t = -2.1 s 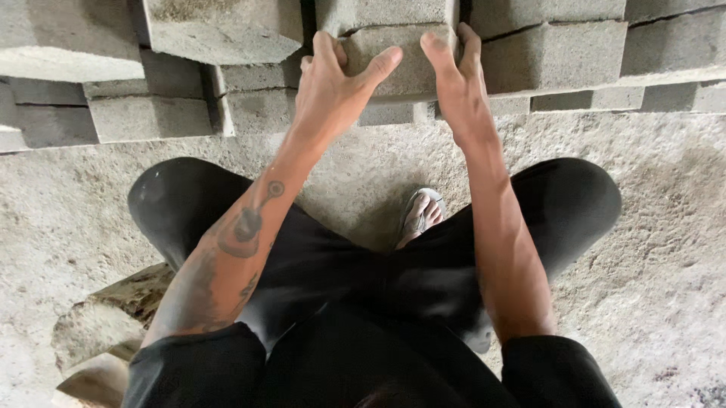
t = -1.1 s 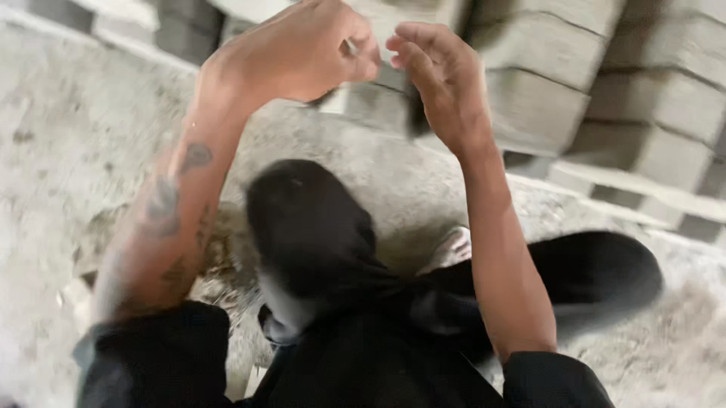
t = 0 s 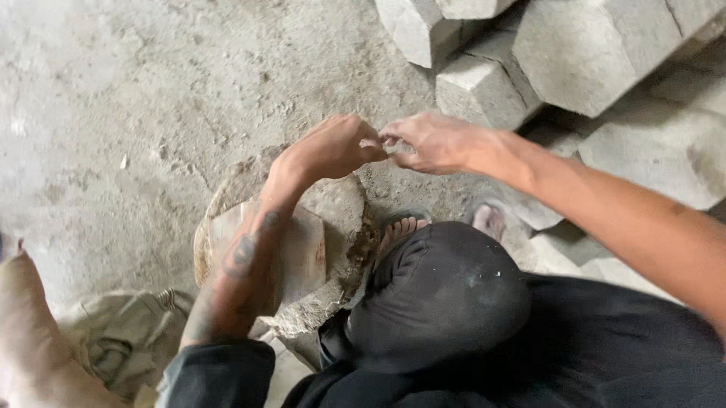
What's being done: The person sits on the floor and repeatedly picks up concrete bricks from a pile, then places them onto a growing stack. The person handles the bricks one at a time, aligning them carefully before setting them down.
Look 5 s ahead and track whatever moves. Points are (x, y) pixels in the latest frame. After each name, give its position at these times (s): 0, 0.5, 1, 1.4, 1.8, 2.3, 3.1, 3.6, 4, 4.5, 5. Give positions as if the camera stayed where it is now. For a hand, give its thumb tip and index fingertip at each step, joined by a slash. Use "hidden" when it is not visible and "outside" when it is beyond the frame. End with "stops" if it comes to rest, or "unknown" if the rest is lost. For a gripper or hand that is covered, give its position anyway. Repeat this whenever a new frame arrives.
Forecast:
round wooden stump: (289, 240) (289, 240) (289, 240) (289, 240) (271, 251) (263, 264) (267, 250) (229, 285) (228, 275) (197, 311) (197, 311)
hexagonal wooden tamper with handle: (272, 255) (272, 255) (272, 255) (272, 255) (240, 260) (233, 270) (239, 253) (201, 298) (196, 283) (165, 323) (165, 323)
left hand: (381, 153)/(384, 158) (357, 132)/(351, 114) (388, 254)/(380, 240) (346, 283)/(340, 281) (325, 290)/(315, 277) (291, 320)/(287, 307) (328, 271)/(315, 262) (280, 321)/(273, 309) (306, 267)/(297, 267) (290, 287)/(289, 275) (357, 214)/(346, 203)
right hand: (390, 166)/(385, 150) (359, 148)/(332, 135) (382, 242)/(383, 240) (355, 256)/(362, 242) (345, 232)/(343, 212) (323, 277)/(335, 246) (336, 239)/(314, 196) (303, 285)/(299, 272) (298, 274)/(283, 242) (284, 294)/(264, 279) (355, 208)/(356, 217)

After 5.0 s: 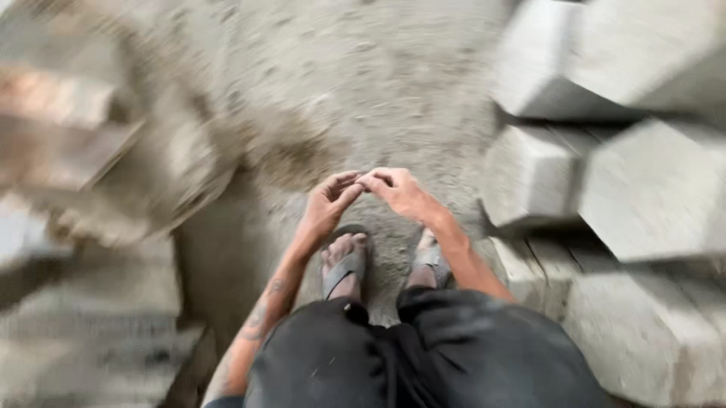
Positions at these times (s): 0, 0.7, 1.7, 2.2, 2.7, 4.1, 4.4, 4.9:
hexagonal concrete brick: (652, 193) (652, 193) (652, 193) (652, 193) (652, 193) (599, 80) (604, 75) (613, 67)
left hand: (361, 188)/(357, 171) (568, 143)/(553, 121) (696, 64)/(634, 87) outside/(675, 90) outside/(697, 79) outside outside outside
right hand: (368, 179)/(360, 189) (551, 151)/(505, 157) (627, 134)/(581, 157) (657, 102)/(600, 135) (621, 127)/(567, 156) outside/(672, 116) outside/(675, 82) outside/(668, 109)

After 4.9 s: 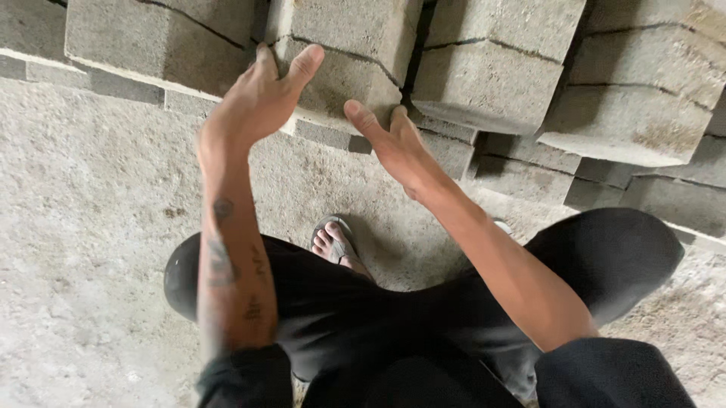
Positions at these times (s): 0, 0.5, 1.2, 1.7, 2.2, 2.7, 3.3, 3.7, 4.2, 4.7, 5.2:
hexagonal concrete brick: (337, 82) (337, 83) (383, 140) (583, 204) (637, 200) (648, 196) (657, 191) (652, 185) stops
left hand: (315, 45)/(260, 48) (321, 52)/(276, 82) (402, 122)/(295, 66) (599, 205)/(519, 164) (664, 199)/(576, 161) (667, 191)/(594, 156) (662, 187)/(596, 151) (668, 184)/(588, 133) (665, 179)/(558, 125) (653, 178)/(558, 117) (658, 179)/(561, 115)
right hand: (350, 103)/(388, 112) (350, 102)/(381, 110) (424, 156)/(397, 140) (620, 198)/(603, 224) (698, 198)/(652, 188) (695, 190)/(646, 191) (706, 185)/(653, 184) (718, 181)/(675, 181) (691, 171)/(703, 174) (685, 160)/(704, 166) (669, 163)/(707, 156)

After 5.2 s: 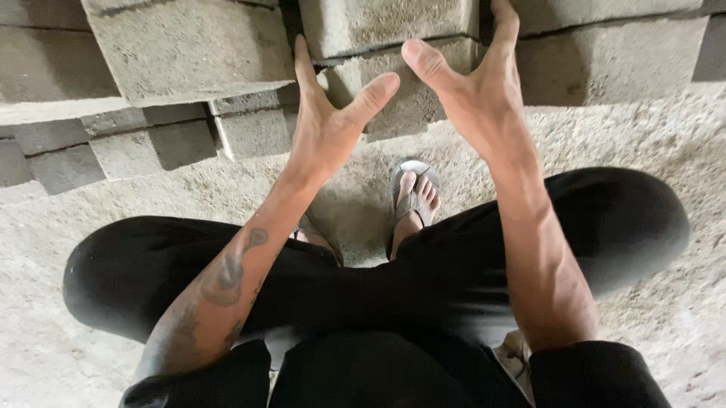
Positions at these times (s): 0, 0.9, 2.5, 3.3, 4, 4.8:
hexagonal concrete brick: (391, 23) outside hidden outside stops
hexagonal concrete brick: (399, 86) (420, 80) (410, 112) (418, 86) stops
left hand: (391, 79)/(295, 37) (373, 17)/outside (389, 93)/(338, 43) (350, 38)/outside (372, 27)/outside outside
right hand: (410, 46)/outside outside (431, 97)/(468, 37) outside outside outside

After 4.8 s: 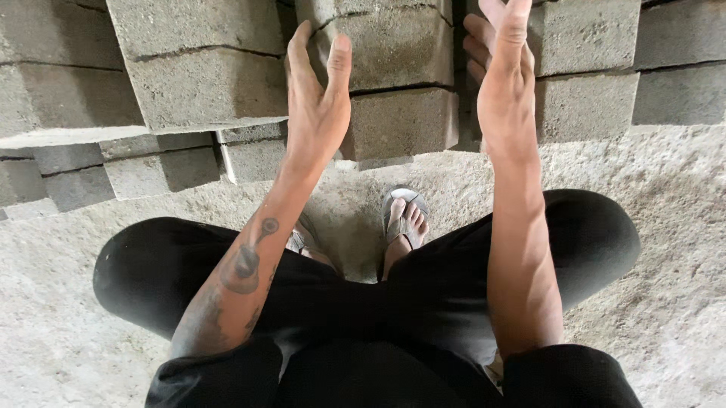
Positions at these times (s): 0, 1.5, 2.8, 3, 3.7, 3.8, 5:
hexagonal concrete brick: (391, 51) (373, 85) (383, 51) stops
left hand: (339, 45)/(304, 23) (382, 110)/(293, 75) (368, 44)/(304, 33) (357, 26)/(293, 30) (359, 33)/(303, 25) (362, 35)/(307, 26) (373, 121)/(335, 59)
right hand: (534, 10)/outside (412, 92)/(483, 47) (407, 37)/(457, 30) (402, 33)/(453, 31) (403, 38)/(454, 16) (407, 35)/(456, 24) (405, 117)/(459, 102)

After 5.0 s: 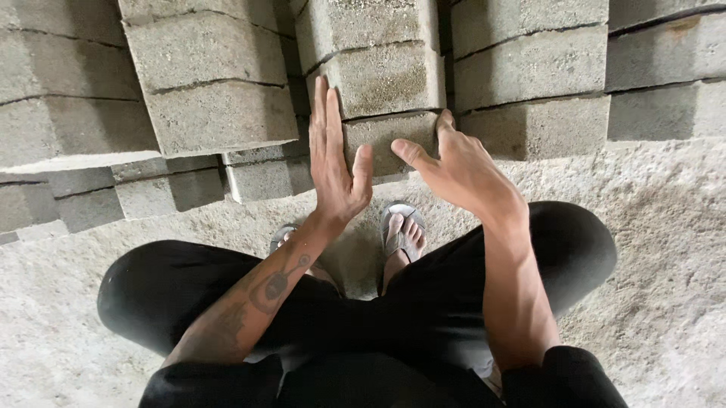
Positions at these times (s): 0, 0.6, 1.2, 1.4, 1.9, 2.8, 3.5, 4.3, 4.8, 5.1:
left hand: (366, 143)/(330, 90) (318, 54)/(301, 31) (338, 25)/(294, 23) (338, 25)/(295, 20) (346, 23)/(300, 19) (327, 12)/(295, 17) (331, 38)/(289, 24) (360, 129)/(330, 76) (356, 129)/(334, 75) (325, 113)/(321, 72)
right hand: (394, 140)/(444, 124) (408, 55)/(452, 24) (388, 7)/outside (391, 11)/outside outside outside (392, 16)/(423, 9) (450, 92)/(442, 71) (443, 81)/(432, 58) (406, 71)/(411, 33)

